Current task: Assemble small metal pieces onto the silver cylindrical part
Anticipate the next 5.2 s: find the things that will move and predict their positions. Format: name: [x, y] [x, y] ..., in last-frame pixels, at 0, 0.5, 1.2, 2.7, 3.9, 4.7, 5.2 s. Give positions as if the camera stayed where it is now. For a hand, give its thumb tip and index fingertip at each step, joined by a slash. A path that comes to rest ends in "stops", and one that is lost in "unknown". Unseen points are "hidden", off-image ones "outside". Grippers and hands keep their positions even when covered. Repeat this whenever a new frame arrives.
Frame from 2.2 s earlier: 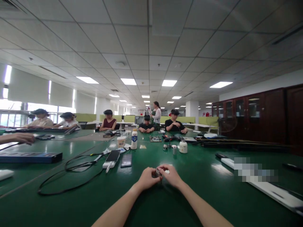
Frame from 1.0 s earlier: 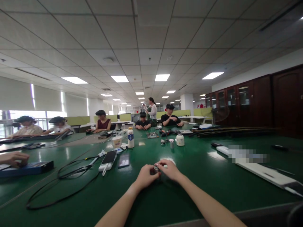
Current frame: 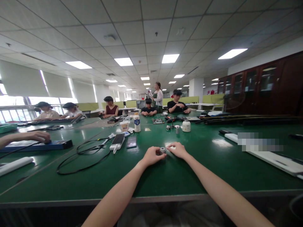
right hand: [167, 147]/[168, 148] [167, 152]/[165, 149] [163, 147]/[161, 146] [164, 143]/[163, 144] stops

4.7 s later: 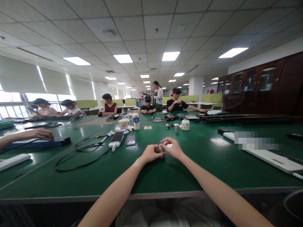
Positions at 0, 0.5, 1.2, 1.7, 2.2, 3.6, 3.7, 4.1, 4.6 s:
left hand: [165, 154]/[161, 153] [165, 153]/[161, 153] [165, 154]/[161, 153] [165, 154]/[161, 153] [165, 154]/[161, 153] [165, 154]/[161, 153] [165, 153]/[161, 153] [166, 154]/[162, 150] [163, 146]/[163, 145]
right hand: [162, 145]/[162, 142] [161, 144]/[162, 142] [161, 144]/[163, 141] [161, 145]/[162, 141] [162, 146]/[161, 143] [163, 146]/[161, 142] [165, 145]/[162, 141] [169, 140]/[165, 145] [170, 141]/[172, 147]

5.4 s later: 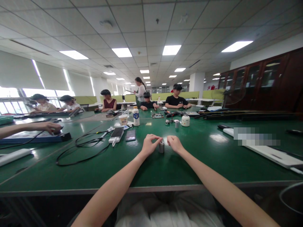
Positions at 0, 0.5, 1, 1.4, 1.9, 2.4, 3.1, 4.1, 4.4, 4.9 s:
left hand: [161, 139]/[161, 139] [152, 143]/[151, 143] [156, 138]/[157, 138] [162, 140]/[162, 141] [161, 141]/[162, 141] [160, 141]/[160, 142] [159, 142]/[159, 141] [155, 144]/[154, 144] [157, 140]/[157, 139] [158, 141]/[158, 141]
right hand: [168, 138]/[169, 145] [168, 139]/[168, 144] [169, 138]/[167, 143] [168, 139]/[166, 144] [165, 143]/[165, 147] [165, 145]/[163, 149] stops

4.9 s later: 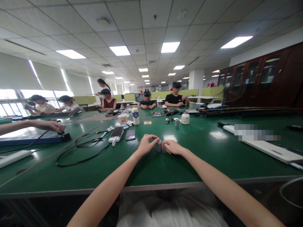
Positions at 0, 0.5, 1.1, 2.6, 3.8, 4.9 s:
left hand: [158, 139]/[159, 139] [158, 140]/[161, 139] [157, 138]/[158, 137] [159, 140]/[159, 140] [157, 141]/[160, 139] [154, 144]/[155, 143]

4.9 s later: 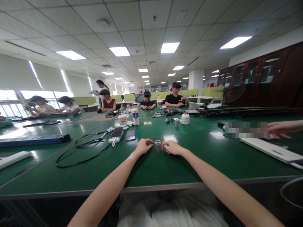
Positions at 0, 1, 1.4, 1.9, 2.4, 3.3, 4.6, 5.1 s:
left hand: [154, 145]/[155, 143] [158, 139]/[156, 134] [159, 141]/[158, 134] [159, 141]/[157, 135] [158, 138]/[157, 133] [155, 140]/[154, 137] [159, 140]/[160, 140] [159, 138]/[160, 138]

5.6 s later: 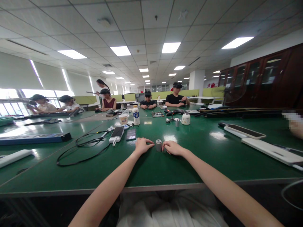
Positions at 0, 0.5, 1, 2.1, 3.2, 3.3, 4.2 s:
left hand: [154, 145]/[152, 144] [158, 138]/[157, 138] [159, 139]/[159, 139] [158, 140]/[160, 137] [150, 144]/[150, 142] [150, 144]/[151, 142] [158, 140]/[160, 135]

